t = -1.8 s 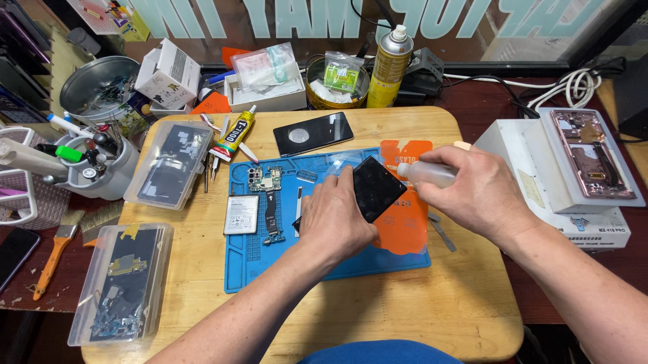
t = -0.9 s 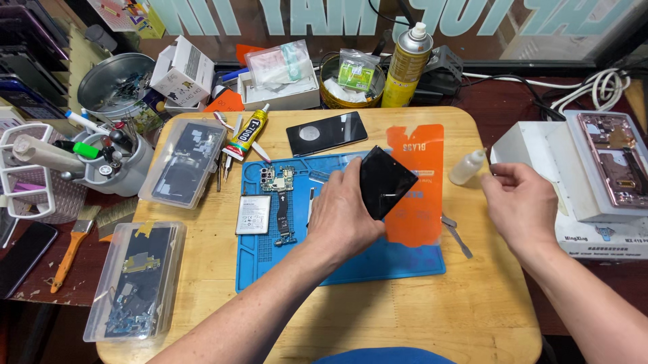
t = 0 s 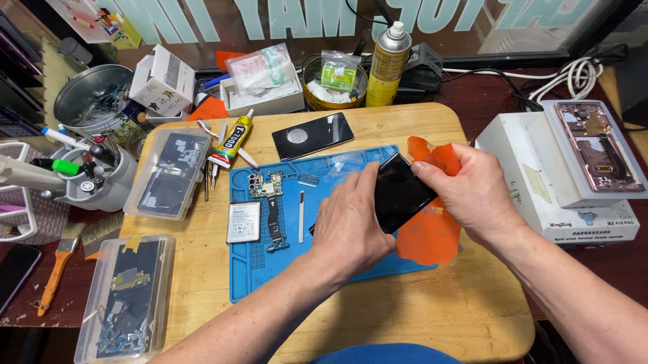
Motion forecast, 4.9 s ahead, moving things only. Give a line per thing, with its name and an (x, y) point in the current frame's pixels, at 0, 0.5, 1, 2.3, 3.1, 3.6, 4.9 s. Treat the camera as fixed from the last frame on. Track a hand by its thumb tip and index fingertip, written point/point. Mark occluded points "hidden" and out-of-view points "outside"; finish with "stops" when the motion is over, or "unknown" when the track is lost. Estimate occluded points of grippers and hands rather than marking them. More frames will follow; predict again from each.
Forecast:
orange plastic sheet: (429, 207) (431, 201) (435, 192) (422, 178) (424, 177) (417, 176) (426, 174)
left hand: (395, 234)/(374, 164) (377, 231)/(378, 161) (398, 231)/(372, 149) (383, 152)/(388, 170) (384, 153)/(389, 170) (374, 151)/(381, 170) (374, 153)/(383, 172)
right hand: (416, 166)/(414, 165) (417, 160)/(421, 165) (412, 155)/(418, 154) (397, 161)/(406, 163) (402, 163)/(409, 158) (394, 159)/(404, 155) (411, 169)/(411, 159)

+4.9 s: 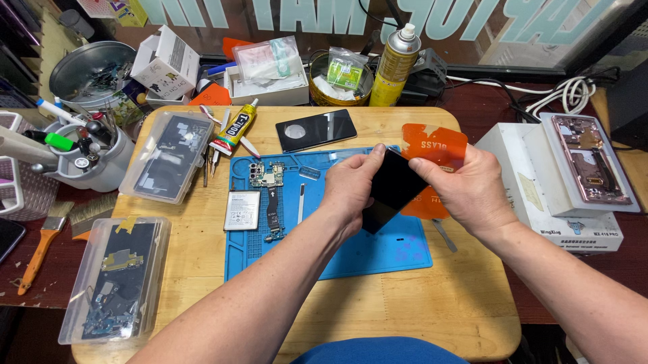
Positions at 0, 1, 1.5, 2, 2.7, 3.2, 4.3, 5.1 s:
black phone display assembly: (388, 192) (386, 192) (385, 189) (388, 190) (384, 193) (386, 179) (383, 193) (382, 180)
orange plastic sheet: (431, 170) (418, 161) (415, 158) (423, 162) (381, 171) (430, 164) (430, 189) (423, 147)
left hand: (381, 146)/(388, 166) (377, 146)/(384, 166) (377, 145)/(384, 165) (381, 144)/(387, 166) (410, 211)/(385, 148) (377, 213)/(370, 145) (368, 218)/(381, 162) (401, 201)/(364, 169)
right hand: (417, 164)/(417, 154) (402, 155)/(402, 144) (398, 148)/(399, 140) (409, 156)/(414, 146) (402, 185)/(399, 169) (426, 167)/(427, 163) (417, 179)/(419, 173) (425, 159)/(421, 152)

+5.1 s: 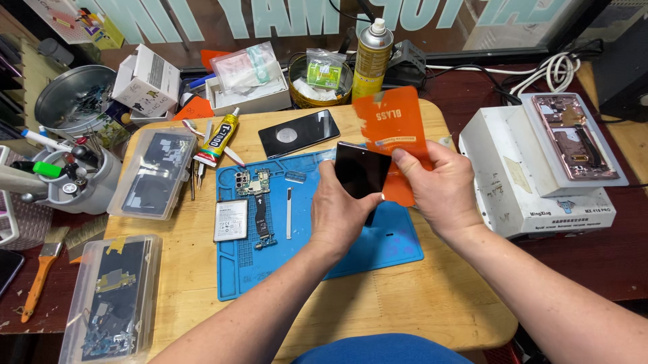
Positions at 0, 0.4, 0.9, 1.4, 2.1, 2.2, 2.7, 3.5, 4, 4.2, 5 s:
black phone display assembly: (360, 178) (376, 188) (378, 188) (381, 197) (378, 198) (375, 177) (366, 193) (382, 177) (383, 175) (383, 175) (383, 167)
orange plastic sheet: (395, 142) (406, 159) (414, 189) (414, 222) (415, 227) (403, 200) (409, 206) (418, 213) (413, 220) (413, 222) (416, 226)
left hand: (381, 197)/(342, 169) (378, 168)/(367, 121) (378, 181)/(371, 158) (376, 180)/(379, 165) (379, 182)/(378, 158) (395, 173)/(374, 138) (346, 162)/(347, 149) (379, 132)/(377, 130) (378, 129)/(377, 130) (379, 129)/(376, 129) (416, 160)/(371, 133)
right hand: (398, 154)/(394, 146) (407, 165)/(403, 156) (407, 185)/(405, 175) (393, 198)/(388, 191) (395, 202)/(396, 195) (392, 203)/(393, 197) (388, 211)/(390, 207) (392, 192)/(407, 187) (395, 190)/(400, 192) stops

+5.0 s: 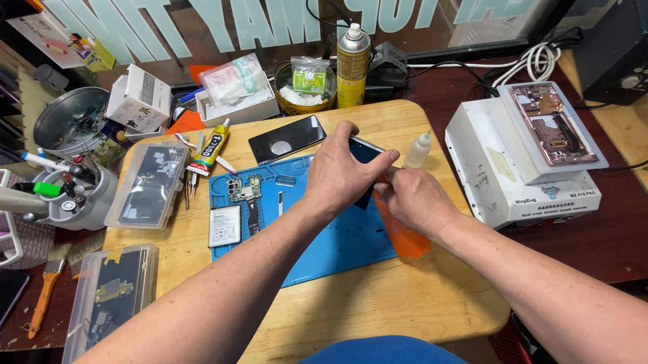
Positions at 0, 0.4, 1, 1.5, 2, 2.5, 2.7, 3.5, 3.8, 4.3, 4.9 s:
black phone display assembly: (364, 167) (343, 176) (329, 203) (328, 204) (327, 205) (327, 204) (323, 203) (351, 160) (355, 166) (361, 169) (365, 174)
orange plastic sheet: (402, 222) (392, 175) (357, 166) (348, 163) (349, 162) (345, 167) (348, 165) (390, 188) (394, 217) (397, 226) (400, 219)
small translucent squeeze bottle: (418, 151) (428, 142) (444, 129) (361, 183) (359, 182) (374, 159) (411, 136) (413, 140) stops
left hand: (394, 157)/(352, 135) (356, 136)/(318, 133) (304, 158)/(300, 182) (299, 159)/(300, 180) (297, 161)/(296, 185) (296, 162)/(296, 186) (294, 161)/(290, 187) (373, 156)/(334, 135) (383, 165)/(339, 145) (381, 145)/(346, 142) (383, 139)/(350, 144)
right hand: (378, 186)/(382, 187) (416, 146)/(409, 154) (423, 140)/(435, 120) (354, 197)/(359, 171) (349, 195)/(356, 172) (371, 142)/(364, 147) (416, 124)/(406, 123) (392, 168)/(398, 143) (373, 188)/(374, 184) (379, 184)/(380, 183) (390, 181)/(378, 178)

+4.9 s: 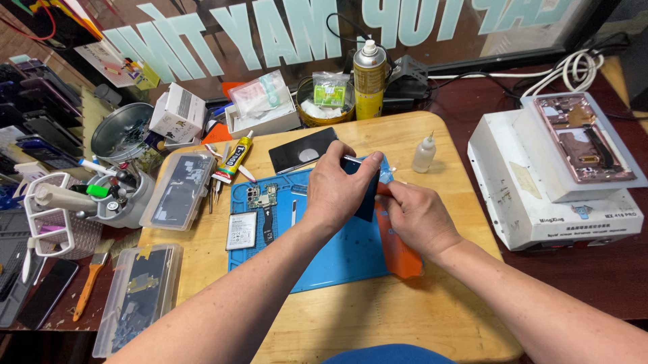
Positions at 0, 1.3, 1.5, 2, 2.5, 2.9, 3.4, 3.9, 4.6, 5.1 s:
black phone display assembly: (362, 190) (359, 191) (357, 189) (357, 189) (356, 191) (354, 192) (356, 193) (356, 193) (349, 189) (348, 197)
orange plastic sheet: (397, 235) (395, 235) (390, 225) (386, 227) (387, 219) (389, 230) (392, 237) (392, 217) (350, 156) (353, 156)
left hand: (379, 157)/(350, 161) (376, 163)/(348, 166) (374, 162)/(347, 164) (374, 163)/(348, 168) (371, 163)/(346, 167) (371, 164)/(345, 167) (372, 165)/(346, 169) (371, 166)/(346, 165) (351, 177)/(341, 158) (343, 177)/(345, 167)
right hand: (387, 197)/(376, 194) (378, 202)/(378, 200) (383, 202)/(379, 200) (379, 204)/(378, 203) (386, 197)/(386, 200) (373, 206)/(380, 206) (372, 207)/(375, 206) (382, 189)/(385, 189) (354, 163)/(356, 155) (346, 165)/(347, 158)

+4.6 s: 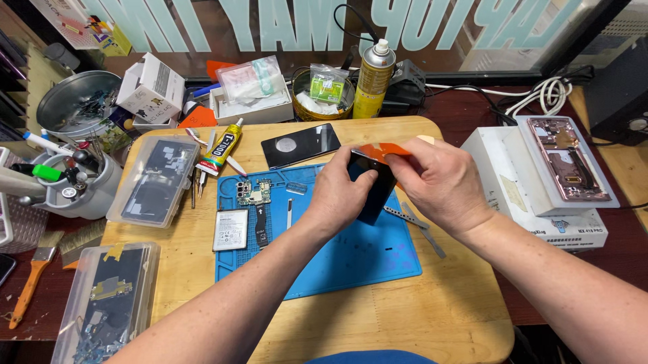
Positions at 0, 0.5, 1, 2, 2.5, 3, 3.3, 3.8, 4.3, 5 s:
black phone display assembly: (371, 186) (368, 194) (368, 200) (347, 217) (351, 215) (359, 217) (366, 221) (370, 228) (364, 222) (372, 226)
orange plastic sheet: (387, 152) (386, 152) (379, 161) (420, 194) (422, 190) (428, 190) (431, 188) (429, 173) (442, 180) (448, 184)
left hand: (375, 173)/(363, 152) (366, 173)/(367, 162) (361, 183)/(360, 158) (339, 171)/(364, 198) (334, 171)/(374, 222) (353, 175)/(383, 223) (362, 175)/(394, 240) (369, 187)/(394, 249) (370, 182)/(384, 243) (382, 185)/(388, 247)
right hand: (392, 160)/(393, 151) (377, 161)/(378, 154) (374, 169)/(372, 162) (401, 168)/(390, 158) (413, 168)/(407, 156) (406, 161)/(406, 158) (406, 159)/(404, 159) (405, 157)/(404, 160) (418, 164)/(413, 161) (425, 169)/(420, 168)

